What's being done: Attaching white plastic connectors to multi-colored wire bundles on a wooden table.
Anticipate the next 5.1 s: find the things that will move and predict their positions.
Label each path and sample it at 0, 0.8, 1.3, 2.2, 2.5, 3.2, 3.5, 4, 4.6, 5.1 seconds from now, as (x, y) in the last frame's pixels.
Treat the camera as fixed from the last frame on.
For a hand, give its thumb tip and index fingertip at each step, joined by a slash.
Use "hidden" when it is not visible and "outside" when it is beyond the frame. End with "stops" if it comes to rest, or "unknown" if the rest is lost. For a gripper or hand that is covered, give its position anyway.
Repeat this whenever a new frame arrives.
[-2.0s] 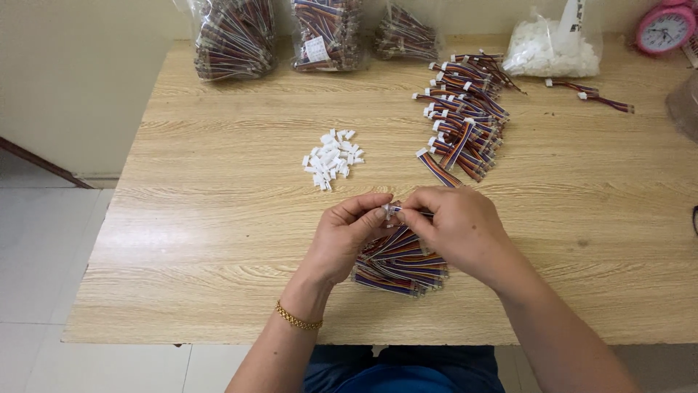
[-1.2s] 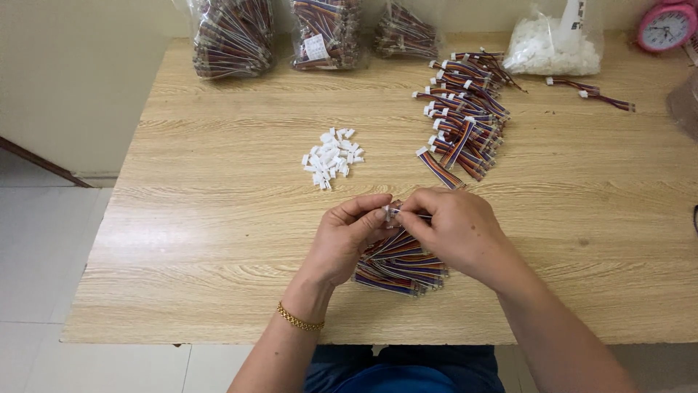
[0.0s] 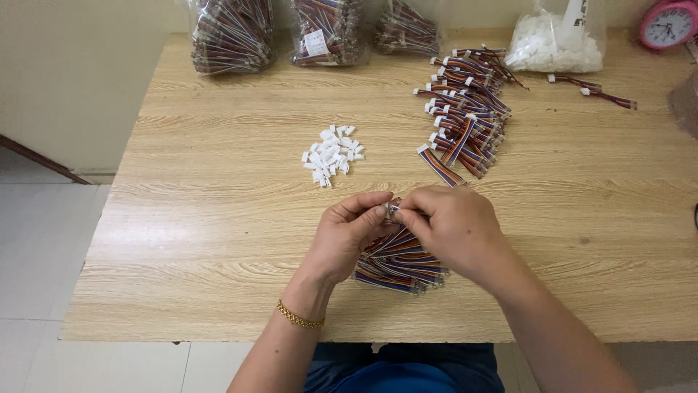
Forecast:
multi-colored ribbon wire: (397, 209) (400, 207) (397, 206) (394, 208) (395, 207) (413, 195) (413, 202) (413, 198) (402, 202) (402, 204)
white plastic connector: (388, 211) (390, 206) (388, 205) (386, 207) (386, 207) (380, 186) (379, 191) (378, 186) (383, 194) (385, 195)
left hand: (386, 209)/(390, 196) (389, 209)/(390, 192) (388, 208)/(391, 199) (385, 211)/(388, 202) (385, 209)/(389, 201) (363, 189)/(370, 179) (380, 204)/(383, 204) (379, 204)/(380, 207) (393, 212)/(394, 210) (387, 206)/(391, 212)
right hand: (403, 213)/(405, 215) (408, 209)/(403, 208) (402, 209)/(401, 212) (397, 207)/(403, 218) (396, 205)/(399, 215) (421, 203)/(416, 209) (419, 208)/(418, 213) (420, 204)/(419, 218) (400, 208)/(399, 215) (401, 208)/(402, 218)

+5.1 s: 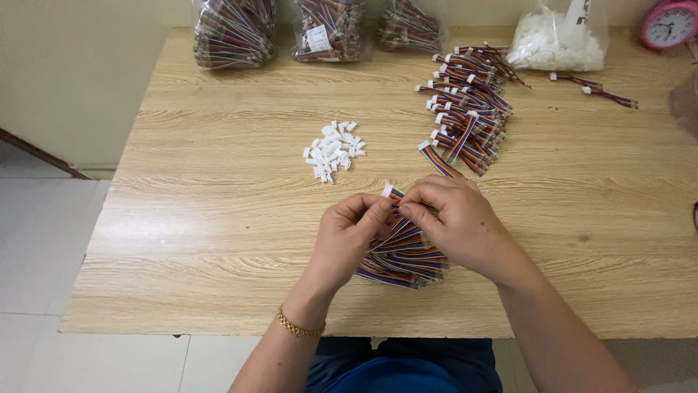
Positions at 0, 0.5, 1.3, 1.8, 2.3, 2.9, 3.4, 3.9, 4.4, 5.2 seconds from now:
left hand: (388, 201)/(393, 208) (377, 191)/(384, 188) (373, 195)/(384, 191) (373, 196)/(384, 190) (379, 197)/(387, 191) stops
right hand: (403, 203)/(403, 214) (395, 220)/(395, 222) (399, 205)/(405, 213) (401, 206)/(406, 212) (402, 206)/(408, 213) (404, 205)/(406, 213) (402, 208)/(407, 213) (403, 206)/(408, 212) (399, 205)/(403, 212) (398, 204)/(402, 208)

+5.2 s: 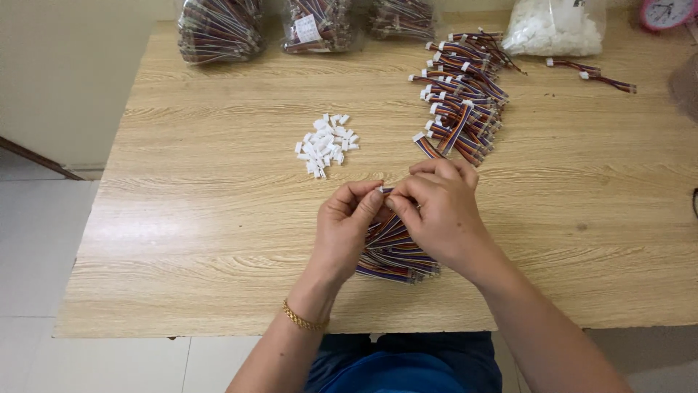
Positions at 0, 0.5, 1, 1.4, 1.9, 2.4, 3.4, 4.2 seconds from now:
multi-colored ribbon wire: (389, 192) (453, 141) (453, 141) (450, 149) stops
white plastic connector: (381, 190) (456, 116) (456, 125) stops
multi-colored ribbon wire: hidden hidden hidden (386, 203) (400, 196) (401, 200) (402, 205) (399, 211)
left hand: (378, 192)/(380, 184) (382, 199)/(372, 194) (395, 234)/(383, 217) (390, 225)/(384, 222) (392, 203)/(403, 198) (398, 215)/(403, 214) (395, 213)/(401, 211) (392, 214)/(394, 214)
right hand: (391, 198)/(396, 202) (445, 161)/(440, 145) (433, 163)/(437, 149) (402, 225)/(389, 207) (415, 184)/(405, 166) (411, 197)/(400, 178) (413, 199)/(414, 200) (402, 205)/(401, 215)

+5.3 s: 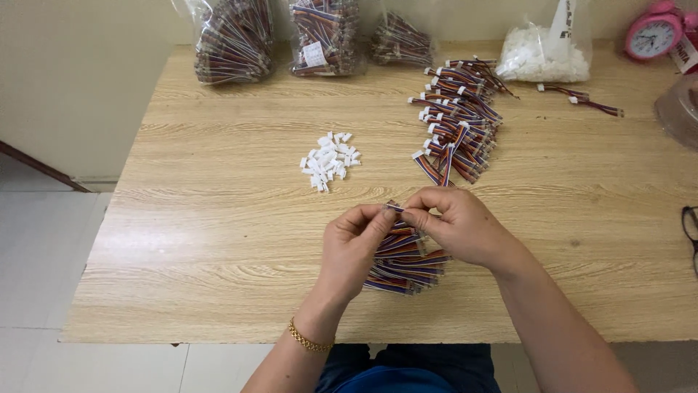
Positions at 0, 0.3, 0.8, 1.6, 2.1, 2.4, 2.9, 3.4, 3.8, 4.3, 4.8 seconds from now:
multi-colored ribbon wire: (398, 210) (398, 214) (389, 211) (393, 209) (397, 207) (396, 207) (394, 210) (384, 217) stops
left hand: (395, 211)/(397, 211) (389, 209)/(391, 210) (382, 207)/(384, 211) (342, 195)/(344, 187) (325, 187)/(324, 190) (321, 183)/(326, 185) (323, 187)/(323, 186) (356, 207)/(362, 197) (362, 209)/(372, 201) stops
right hand: (403, 212)/(400, 219) (400, 218)/(400, 224) (387, 213)/(384, 220) (393, 211)/(390, 215) (399, 208)/(397, 217) (398, 209)/(396, 216) (395, 212)/(393, 219) (385, 221)/(386, 228) (389, 229)/(389, 234) stops

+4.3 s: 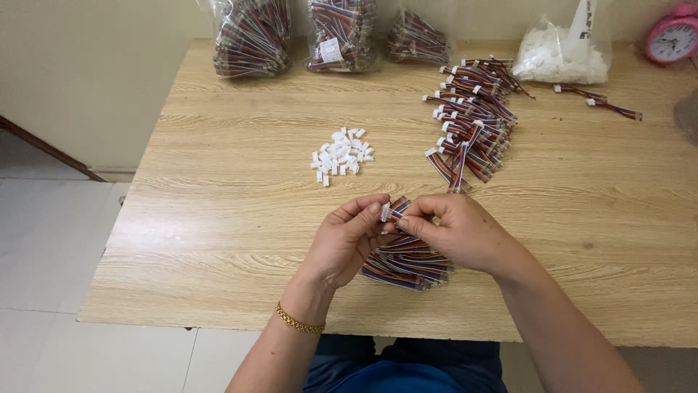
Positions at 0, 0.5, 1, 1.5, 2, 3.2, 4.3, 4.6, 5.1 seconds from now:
left hand: (376, 207)/(386, 198) (379, 206)/(387, 200) (382, 208)/(388, 201) (383, 211)/(389, 202) (381, 209)/(385, 199) (384, 209)/(387, 198) (392, 214)/(392, 199) (397, 217)/(398, 208) (392, 213)/(394, 204)
right hand: (401, 222)/(399, 230) (402, 222)/(403, 230) (406, 223)/(404, 229) (408, 218)/(409, 225) (405, 216)/(402, 224) (409, 216)/(408, 220) (413, 212)/(415, 220) (412, 213)/(413, 223) (406, 217)/(410, 222)

